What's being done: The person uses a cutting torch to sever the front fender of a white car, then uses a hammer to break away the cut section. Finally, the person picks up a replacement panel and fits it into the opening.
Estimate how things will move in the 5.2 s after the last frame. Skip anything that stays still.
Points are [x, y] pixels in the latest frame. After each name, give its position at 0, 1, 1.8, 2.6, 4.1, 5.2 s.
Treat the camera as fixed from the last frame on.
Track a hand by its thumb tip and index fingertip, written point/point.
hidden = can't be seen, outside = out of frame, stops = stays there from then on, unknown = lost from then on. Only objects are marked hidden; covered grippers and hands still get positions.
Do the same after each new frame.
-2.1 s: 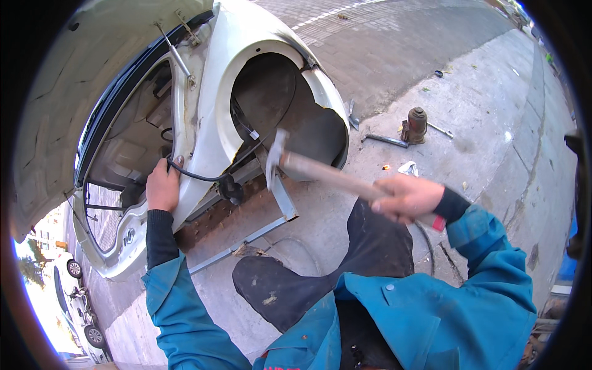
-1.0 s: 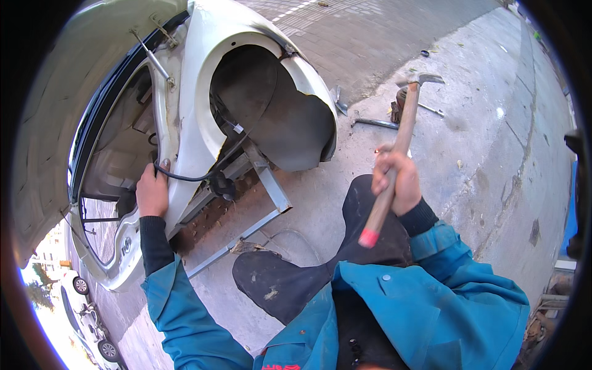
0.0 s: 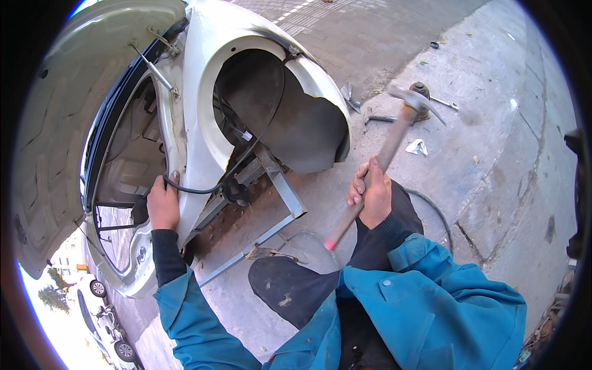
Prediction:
claw hammer with wooden handle and red tip: [381, 162] [388, 177] [376, 188] [466, 243] [443, 248] [443, 248]
left hand: [174, 172]/[168, 187] [173, 169]/[167, 181] [175, 163]/[170, 169] [181, 163]/[174, 167] [215, 293]/[217, 268] unknown
right hand: [371, 157]/[360, 176] [382, 152]/[382, 164] [374, 159]/[372, 171] [477, 232]/[479, 229] [419, 332]/[424, 327] [409, 328]/[412, 327]

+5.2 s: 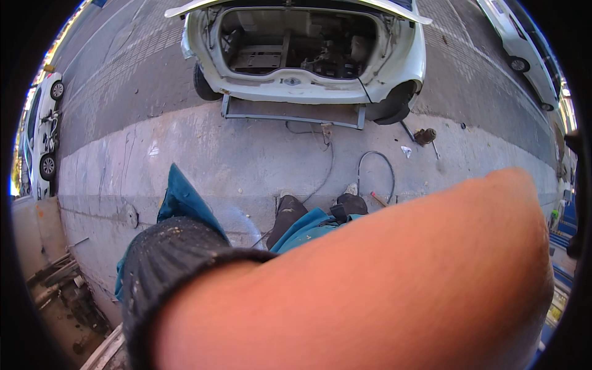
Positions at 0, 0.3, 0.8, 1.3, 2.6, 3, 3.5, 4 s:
left hand: [398, 288]/[440, 262] [290, 313]/[317, 292] [153, 244]/[142, 220] [261, 256]/[266, 259] [165, 213]/[168, 216] [133, 179]/[136, 182] [132, 139]/[132, 144] [137, 82]/[137, 86]
right hand: [378, 204]/[375, 207] [359, 185]/[359, 187] [335, 160]/[338, 165] [337, 159]/[341, 160] [194, 117]/[201, 121] [174, 83]/[180, 83] [168, 32]/[173, 28] outside

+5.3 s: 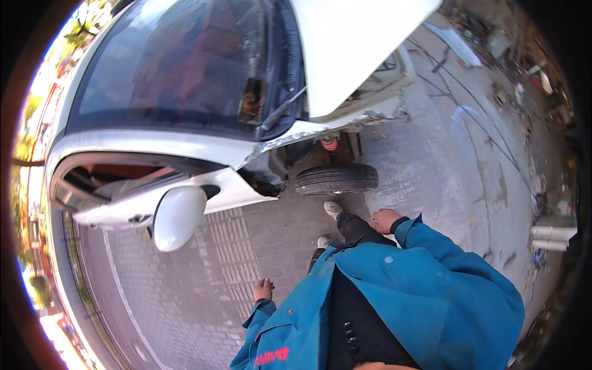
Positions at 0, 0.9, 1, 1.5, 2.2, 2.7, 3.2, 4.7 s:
silver and rusty-brown fender panel: [458, 44] [458, 44] [458, 44] [458, 44] [458, 44] [458, 44] [458, 44] [459, 78]
left hand: [266, 279]/[269, 280] [316, 230]/[312, 232] [330, 227]/[325, 228] [391, 182]/[384, 181] [443, 93]/[436, 95] [452, 73]/[449, 78] [456, 62]/[454, 65] [489, 36]/[489, 37]
right hand: [368, 224]/[371, 219] [419, 263]/[416, 268] [429, 257]/[425, 263] [453, 223]/[448, 228] [479, 146]/[479, 148] [490, 128]/[490, 133] [489, 99]/[490, 100] [495, 100]/[495, 95]

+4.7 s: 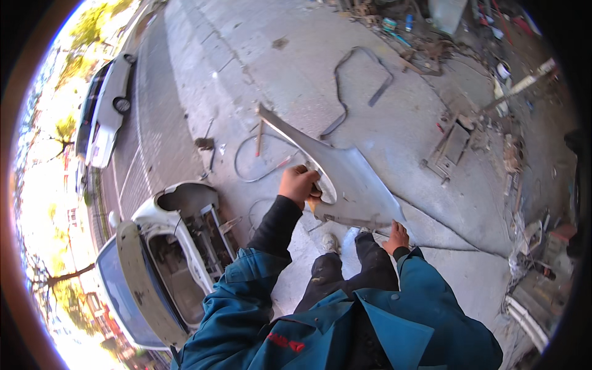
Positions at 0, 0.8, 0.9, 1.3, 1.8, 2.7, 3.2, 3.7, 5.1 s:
silver and rusty-brown fender panel: [350, 180] [339, 230] [334, 244] [329, 296] [336, 314] [349, 327] [314, 333] [305, 329] [284, 334]
left hand: [317, 173]/[316, 179] [268, 353]/[268, 354] outside outside outside outside outside outside outside
right hand: [384, 242]/[394, 221] [390, 295]/[392, 286] [385, 300]/[386, 283] [378, 329]/[382, 323] [378, 334]/[377, 332] outside outside outside [246, 347]/[256, 349]

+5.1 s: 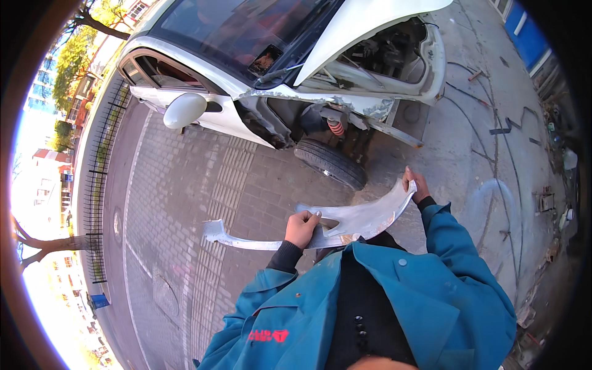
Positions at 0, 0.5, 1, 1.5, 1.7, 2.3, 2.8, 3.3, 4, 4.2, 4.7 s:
silver and rusty-brown fender panel: [350, 222] [320, 198] [296, 168] [304, 155] [303, 154] [303, 169] [305, 152] [305, 139] [308, 135] stops
left hand: [319, 214]/[314, 225] [272, 188]/[277, 196] [263, 171]/[266, 175] [254, 158]/[258, 164] [249, 157]/[256, 160] [231, 156]/[239, 160] [224, 133]/[232, 137] [240, 124]/[247, 129] [242, 118]/[249, 125] [241, 114]/[249, 125] [241, 112]/[248, 124]
right hand: [408, 167]/[406, 186] [354, 148]/[364, 168] [311, 136]/[322, 155] [389, 166]/[390, 171] [387, 175]/[388, 178] [380, 172]/[382, 168] [388, 160]/[382, 171] [401, 141]/[399, 147] [405, 138]/[404, 145] [405, 141]/[404, 149] [406, 136]/[405, 144]

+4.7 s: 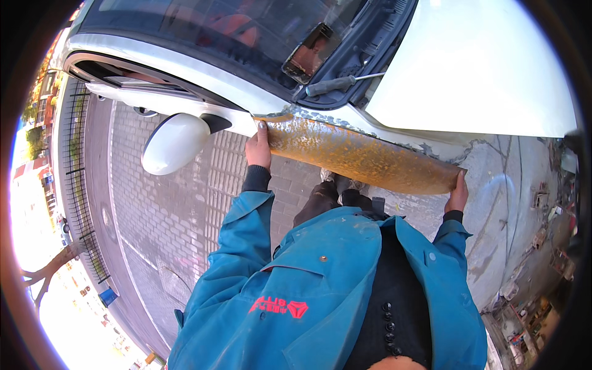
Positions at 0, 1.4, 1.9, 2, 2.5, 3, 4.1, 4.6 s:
left hand: [259, 122]/[266, 131] [267, 121]/[270, 135] [265, 121]/[267, 134] [264, 122]/[266, 133] [255, 122]/[260, 130] [249, 124]/[256, 132] [244, 124]/[249, 128] [242, 122]/[246, 127]

